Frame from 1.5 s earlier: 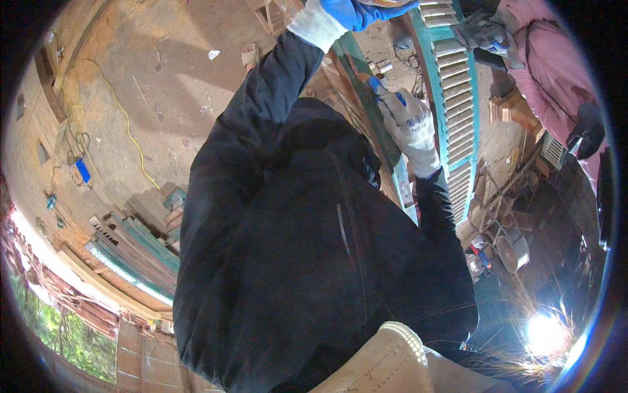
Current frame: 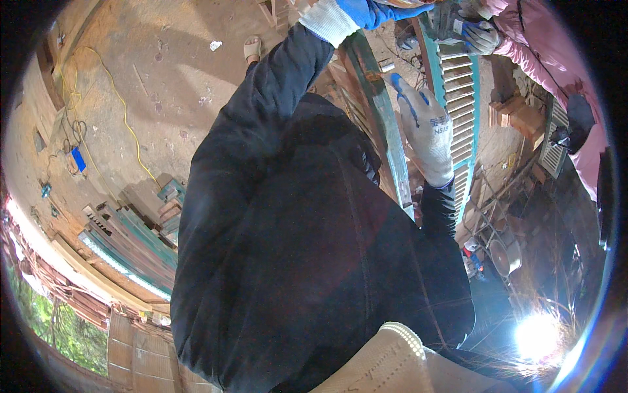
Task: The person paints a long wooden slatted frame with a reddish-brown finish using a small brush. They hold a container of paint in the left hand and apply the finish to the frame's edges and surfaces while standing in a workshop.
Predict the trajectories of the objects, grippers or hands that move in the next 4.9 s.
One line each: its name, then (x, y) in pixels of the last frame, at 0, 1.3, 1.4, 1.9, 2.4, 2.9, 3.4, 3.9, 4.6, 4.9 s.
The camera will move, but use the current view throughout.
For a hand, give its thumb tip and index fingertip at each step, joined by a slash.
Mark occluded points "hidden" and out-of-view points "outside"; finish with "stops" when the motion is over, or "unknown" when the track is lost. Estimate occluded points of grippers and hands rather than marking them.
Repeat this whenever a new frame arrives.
round container of reddish-brown finish: (404, 3) hidden hidden (406, 5) (406, 5) (407, 5) (407, 5) (399, 4) (389, 4) outside
small flat applicator brush: (391, 79) (381, 77) (377, 79) (376, 77) (377, 78) (378, 79) (390, 77) (381, 80) (397, 86) (414, 80)
right hand: (396, 100)/(394, 75) (390, 100)/(388, 76) (386, 102)/(382, 80) (392, 99)/(384, 78) (392, 97)/(386, 77) (392, 104)/(388, 87) (394, 101)/(393, 82) (388, 102)/(387, 83) (401, 106)/(403, 88) (427, 87)/(404, 75)

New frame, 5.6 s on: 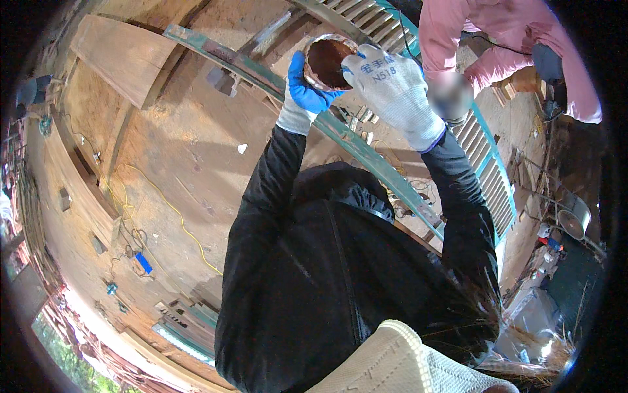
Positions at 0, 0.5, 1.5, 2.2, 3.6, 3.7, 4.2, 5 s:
small flat applicator brush: (347, 71) (342, 77) (359, 134) (352, 137) (356, 141) (356, 139) (357, 132) (352, 135)
right hand: (353, 75)/(348, 60) (351, 70)/(349, 67) (376, 146)/(366, 134) (370, 149)/(367, 141) (375, 155)/(360, 138) (375, 154)/(360, 138) (378, 148)/(364, 132) (377, 149)/(363, 133)

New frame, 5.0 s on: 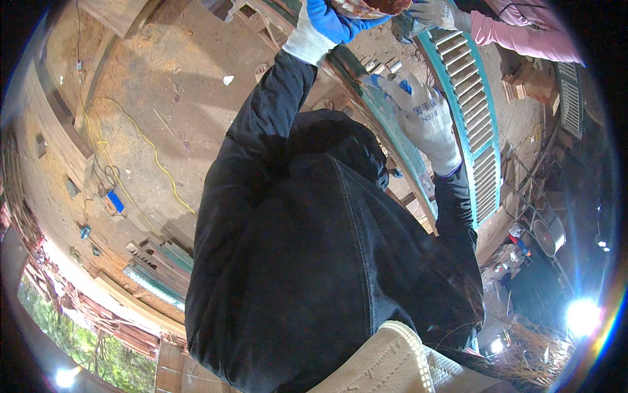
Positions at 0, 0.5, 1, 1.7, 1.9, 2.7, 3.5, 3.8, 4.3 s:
round container of reddish-brown finish: (369, 6) (366, 5) (366, 6) (366, 8) (367, 8) (363, 9) (343, 12) hidden hidden
small flat applicator brush: (369, 80) (373, 87) (373, 82) (373, 80) (371, 86) (369, 78) (426, 94) (433, 122) (376, 105)
right hand: (393, 101)/(383, 80) (398, 106)/(382, 84) (391, 104)/(381, 90) (391, 103)/(381, 80) (390, 107)/(379, 86) (391, 101)/(380, 79) (436, 110)/(422, 101) (437, 137)/(428, 123) (387, 123)/(397, 113)

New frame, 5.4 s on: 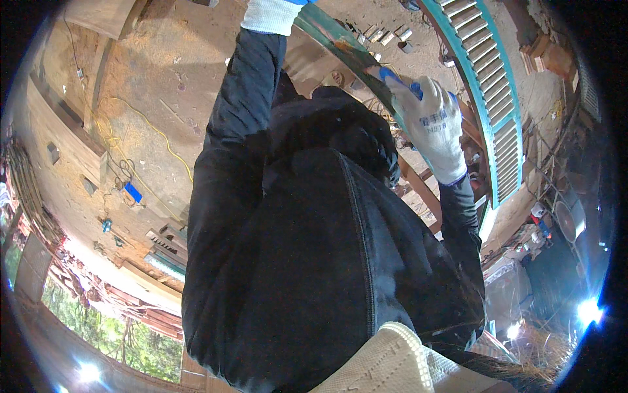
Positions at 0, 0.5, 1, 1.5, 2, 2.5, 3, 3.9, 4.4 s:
small flat applicator brush: (378, 73) (375, 74) (374, 75) (400, 62) (472, 149) (433, 50) outside outside (381, 39)
right hand: (397, 97)/(393, 78) (398, 95)/(392, 73) (388, 96)/(406, 94) (414, 92)/(409, 67) (477, 165)/(479, 154) (458, 76)/(456, 57) outside outside (406, 49)/(392, 30)

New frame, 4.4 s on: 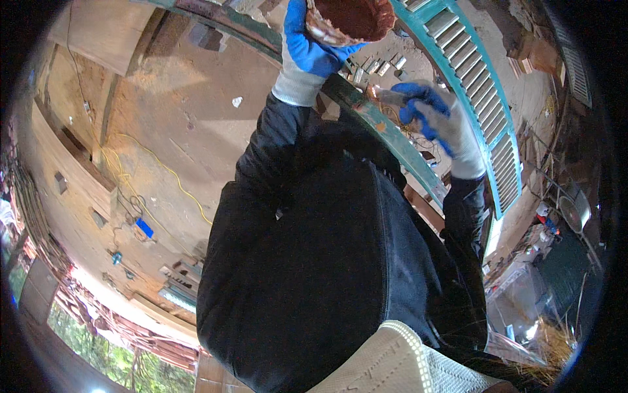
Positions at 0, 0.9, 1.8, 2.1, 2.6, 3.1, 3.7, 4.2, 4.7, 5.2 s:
round container of reddish-brown finish: (348, 17) (342, 33) (342, 37) (341, 39) (312, 20) (284, 5) (394, 69) (446, 133) (467, 171) (467, 195)
small flat applicator brush: (388, 96) (368, 107) (373, 109) (383, 104) (414, 98) (468, 169) (479, 195) (487, 218) (490, 236) (497, 230)
left hand: outside outside outside outside outside outside (391, 63)/(426, 68) (435, 125)/(461, 127) (464, 155)/(480, 175) (461, 178)/(477, 184)
right hand: (410, 104)/(396, 86) (385, 125)/(379, 115) (389, 126)/(393, 121) (400, 125)/(388, 112) (424, 124)/(423, 107) (466, 186)/(471, 177) (473, 210)/(481, 202) (480, 227)/(488, 221) (484, 243)/(488, 238) (495, 240)/(495, 230)

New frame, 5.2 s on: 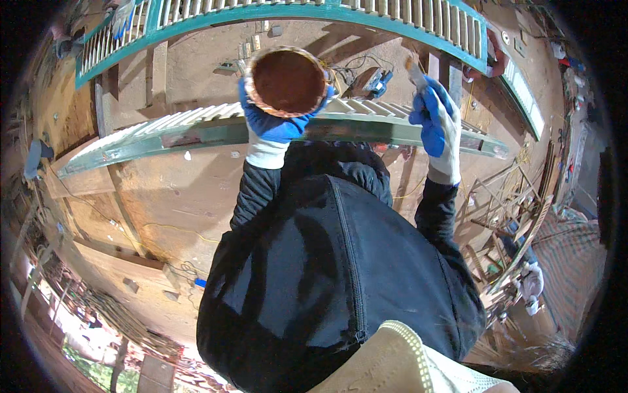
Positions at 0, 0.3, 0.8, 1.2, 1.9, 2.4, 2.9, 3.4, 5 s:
round container of reddish-brown finish: (286, 82) (262, 79) (260, 70) (269, 74) (272, 62) (268, 55) (264, 53) (261, 52) (275, 67)
small flat applicator brush: (416, 75) (388, 64) (329, 111) (334, 111) (341, 99) (342, 99) (349, 97) (350, 103) (273, 41)
left hand: (237, 83)/(284, 59) (219, 92)/(253, 56) (202, 95)/(222, 48) (201, 96)/(216, 49) (204, 87)/(218, 41) (208, 83)/(222, 37) (211, 76)/(223, 31) (214, 77)/(224, 35) (229, 89)/(251, 51)
right hand: (427, 90)/(417, 78) (408, 73)/(390, 69) (355, 107)/(340, 106) (362, 100)/(342, 107) (377, 91)/(348, 96) (381, 90)/(347, 102) (395, 91)/(351, 99) (386, 95)/(352, 104) (298, 62)/(282, 55)

